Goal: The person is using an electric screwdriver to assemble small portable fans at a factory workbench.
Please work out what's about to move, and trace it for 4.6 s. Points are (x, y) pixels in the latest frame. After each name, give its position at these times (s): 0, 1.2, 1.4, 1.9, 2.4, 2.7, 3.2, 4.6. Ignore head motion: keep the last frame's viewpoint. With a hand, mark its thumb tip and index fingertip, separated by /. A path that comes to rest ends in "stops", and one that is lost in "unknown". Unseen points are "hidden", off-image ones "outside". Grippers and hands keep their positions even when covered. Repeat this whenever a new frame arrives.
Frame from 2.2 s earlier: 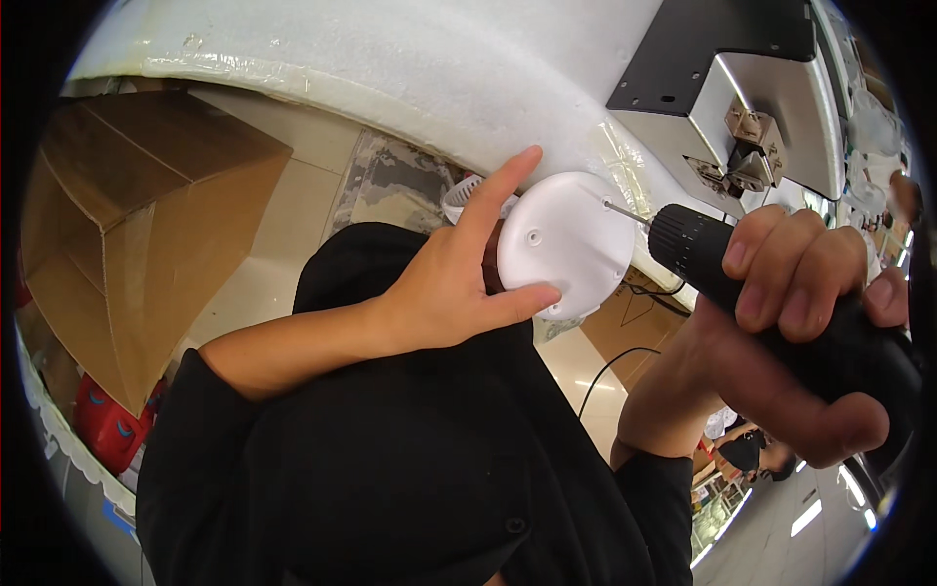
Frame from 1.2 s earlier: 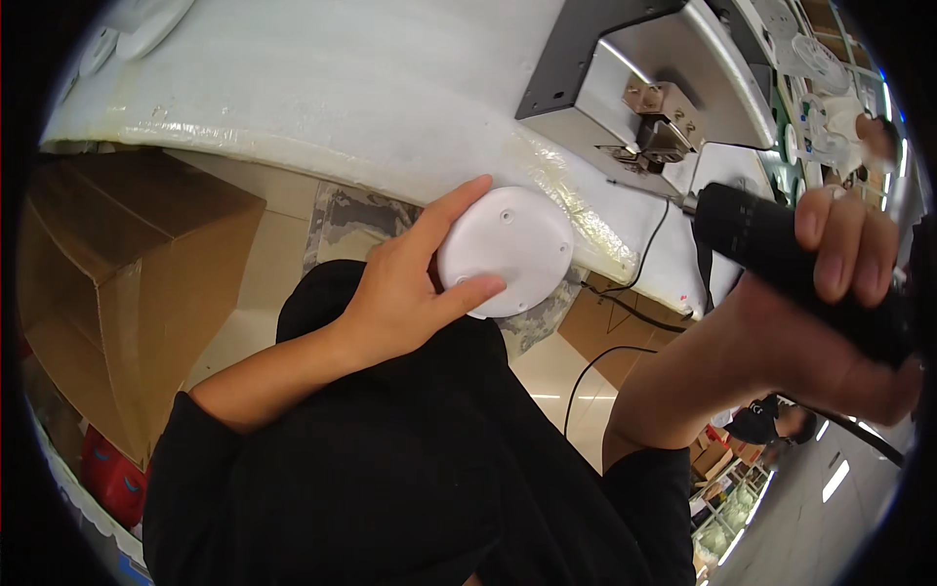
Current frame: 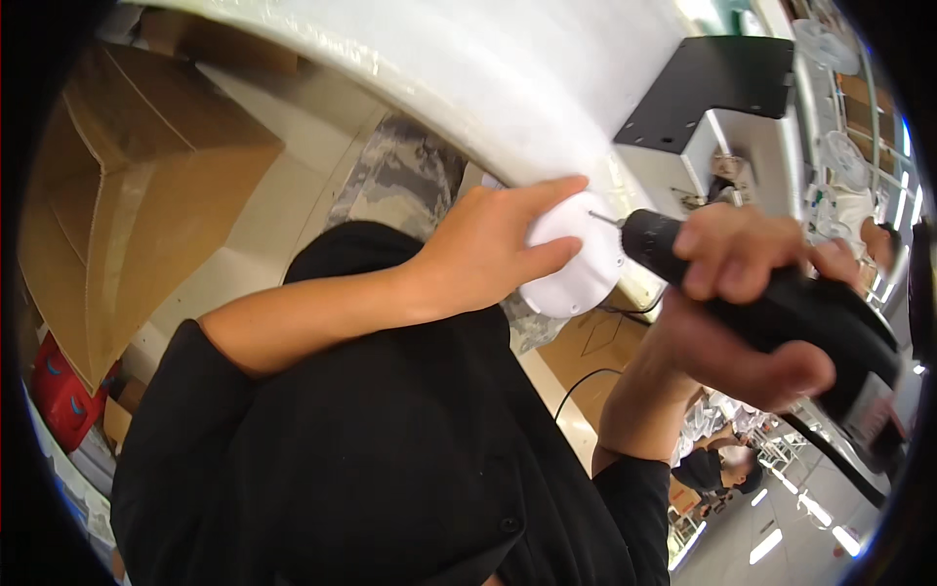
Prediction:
black electric screwdriver: (761, 308) (735, 233) stops
small white desk fan: (571, 256) (486, 307) (498, 318) (495, 292) (495, 284) (482, 271) (488, 262) (373, 240)
left hand: (549, 254)/(566, 195) (440, 279)/(451, 276) (479, 308)/(473, 310) (453, 244)/(450, 264) (481, 284)/(458, 291) (447, 213)/(444, 246) (467, 264)/(448, 269) unknown
right hand: (800, 432)/(831, 239) (463, 341)/(488, 349) (438, 352)/(469, 357) (437, 332)/(472, 338) (428, 323)/(456, 328) (444, 314)/(468, 319) (416, 311)/(445, 315) (603, 410)/(603, 400)

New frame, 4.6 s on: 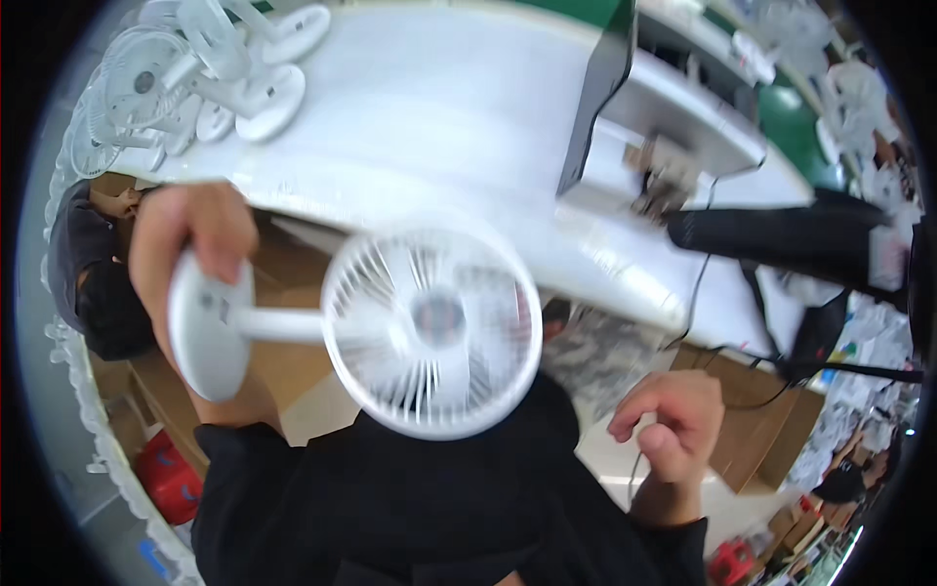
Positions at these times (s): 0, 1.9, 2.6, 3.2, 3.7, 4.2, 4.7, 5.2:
black electric screwdriver: (791, 242) (856, 290) (849, 274) (751, 334) (722, 356) (815, 358) (804, 243) (819, 245)
small white desk fan: hidden (200, 297) (529, 335) (551, 313) stops
left hand: (193, 199)/(210, 274) (38, 338)/(70, 207) (513, 307)/(526, 275) (537, 293)/(544, 256) (542, 296)/(551, 259) (536, 301)/(541, 269) (535, 310)/(543, 261) (541, 312)/(541, 256)
right hand: (614, 441)/(621, 432) (894, 361)/(900, 186) (896, 267)/(887, 177) (798, 389)/(796, 246) (715, 425)/(726, 311) (857, 440)/(908, 270) (886, 276)/(855, 166) (908, 327)/(894, 189)

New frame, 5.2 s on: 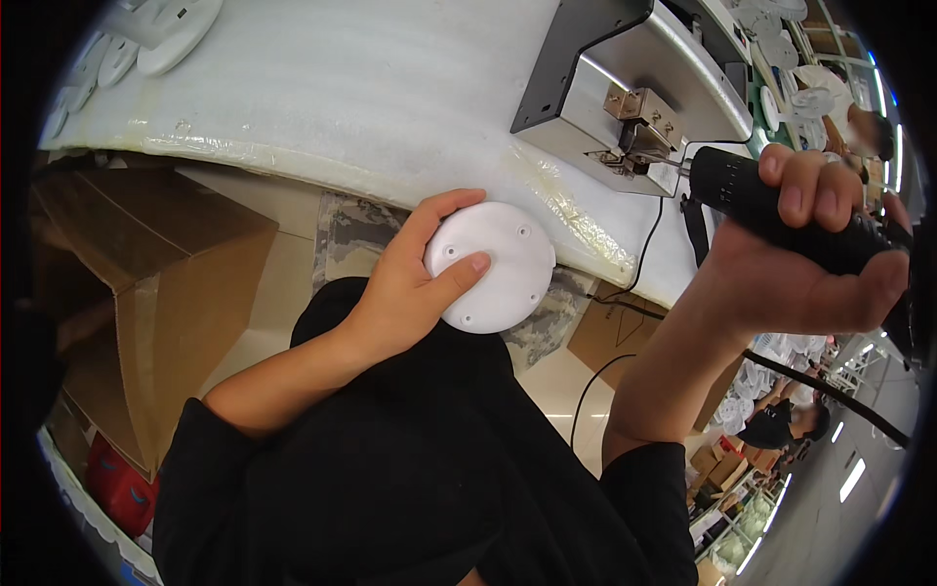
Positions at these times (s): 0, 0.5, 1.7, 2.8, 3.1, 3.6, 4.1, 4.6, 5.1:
black electric screwdriver: (805, 220) (740, 281) (818, 255) (714, 209) (725, 217) (809, 249) (810, 217) (734, 224) (676, 161)
small white desk fan: (490, 267) (499, 261) (499, 246) (506, 246) (505, 245) (502, 238) (503, 236) (511, 234) (513, 234)
left hand: (477, 263)/(474, 198) (483, 252)/(484, 197) (482, 265)/(463, 180) (493, 296)/(460, 191) (484, 298)/(449, 195) (472, 279)/(448, 192) (472, 279)/(451, 191) (478, 263)/(474, 188) (494, 279)/(480, 182)
right hand: (897, 320)/(898, 197) (833, 383)/(845, 185) (886, 345)/(904, 206) (800, 287)/(752, 107) (783, 289)/(739, 65) (881, 341)/(889, 208) (898, 304)/(885, 170) (849, 322)/(823, 114) (810, 229)/(699, 23)

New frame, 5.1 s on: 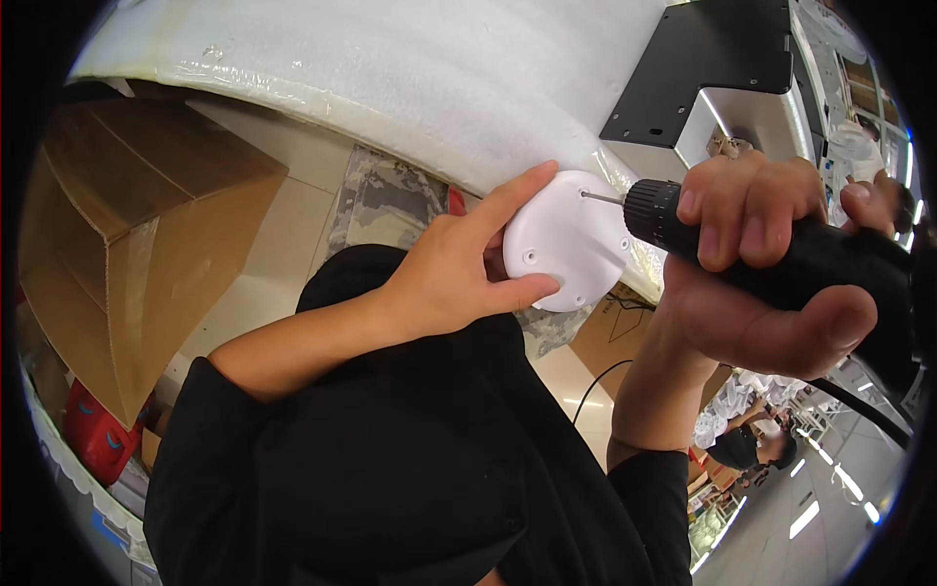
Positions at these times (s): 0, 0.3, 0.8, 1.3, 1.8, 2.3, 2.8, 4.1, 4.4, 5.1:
black electric screwdriver: (776, 261) (807, 286) (813, 358) (844, 365) stops
small white desk fan: (567, 242) (561, 233) (521, 235) (486, 298) (493, 283) (478, 283) (480, 270) (477, 251) (468, 242) (468, 244)
left hand: (540, 283)/(541, 180) (540, 279)/(538, 176) (505, 268)/(505, 181) (380, 265)/(422, 220) (434, 266)/(454, 234) (472, 271)/(444, 292) (470, 261)/(450, 281) (454, 252)/(437, 276) (403, 187)/(413, 226) (448, 247)/(432, 257)
right hand: (851, 366)/(856, 185) (840, 337)/(816, 116) (833, 413)/(866, 275) (791, 343)/(806, 289) (471, 339)/(493, 337) (430, 346)/(462, 343) (446, 334)/(480, 335) (419, 328)/(454, 330) (433, 334)/(471, 330) (416, 321)/(448, 329)

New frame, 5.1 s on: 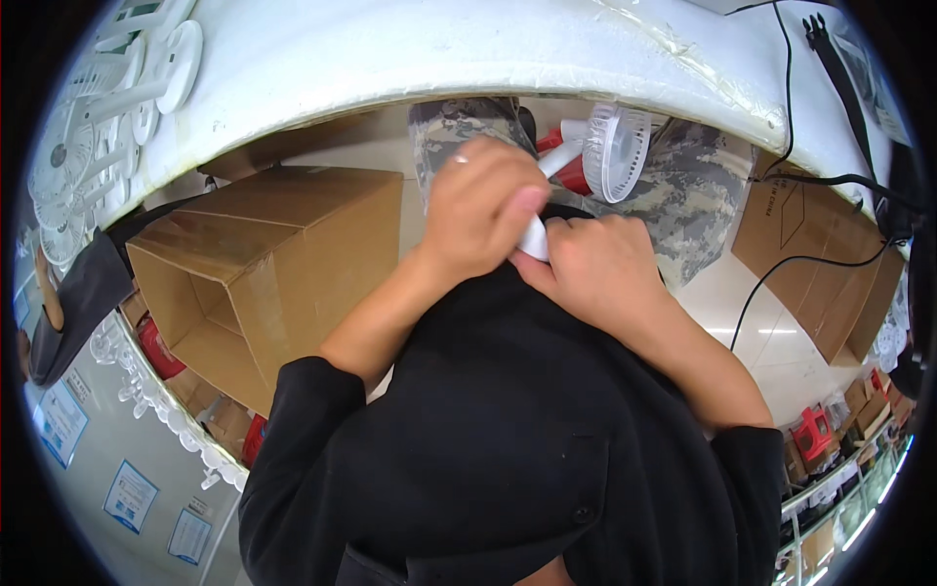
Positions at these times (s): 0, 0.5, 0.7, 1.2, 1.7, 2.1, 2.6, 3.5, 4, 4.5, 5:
small white desk fan: (574, 168) (506, 220) (281, 258) hidden hidden hidden hidden hidden hidden hidden hidden
small white desk fan: hidden hidden hidden hidden hidden hidden hidden (390, 259) (436, 284) (544, 182) (574, 178)
left hand: (518, 165)/(516, 182) (451, 191)/(419, 234) (86, 266)/(141, 317) unknown
right hand: (531, 253)/(572, 254) (554, 353)/(613, 321) (693, 304)/(717, 292) (653, 198)/(667, 208) (634, 143)/(647, 160) (646, 140)/(667, 162) (616, 101)/(607, 97) unknown

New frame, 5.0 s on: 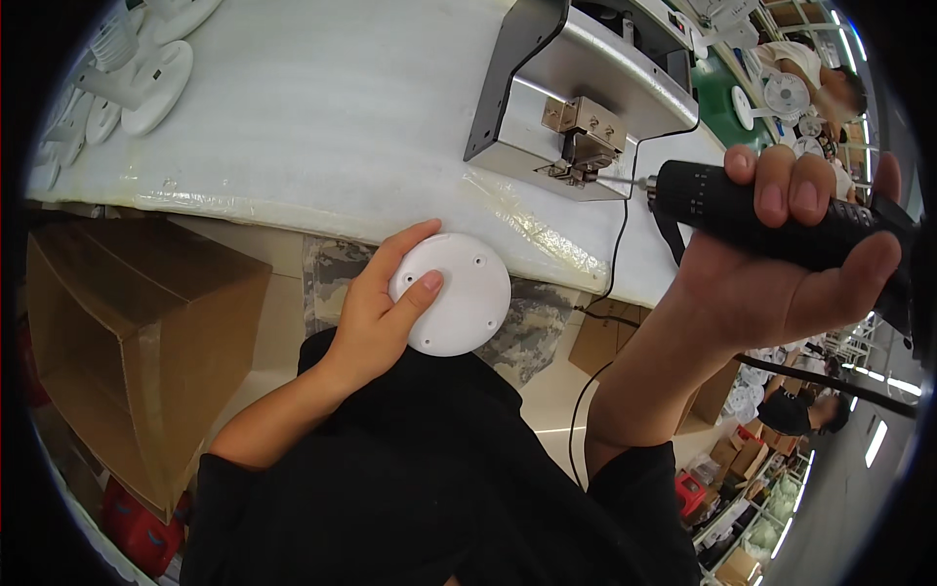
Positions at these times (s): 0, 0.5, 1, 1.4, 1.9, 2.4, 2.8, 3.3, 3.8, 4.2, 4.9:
black electric screwdriver: (783, 223) (747, 203) (684, 284) (720, 294) (787, 335) (792, 317) (789, 307) (801, 332) (814, 344) (810, 345) (784, 334)
small white desk fan: (430, 296) (453, 294) (465, 292) (465, 288) (308, 432) outside outside outside stops
small white desk fan: (734, 16) (734, 16) (734, 16) (734, 16) (734, 16) (734, 16) (734, 16) (734, 16) (734, 16) (735, 16) outside
right hand: (885, 273)/(872, 150) (859, 242)/(828, 129) (779, 341)/(763, 170) (833, 378)/(840, 198) (834, 391)/(827, 224) (829, 366)/(798, 193) (833, 378)/(791, 189) (830, 396)/(812, 258) (832, 402)/(806, 270) (830, 402)/(797, 275) (825, 402)/(818, 243)

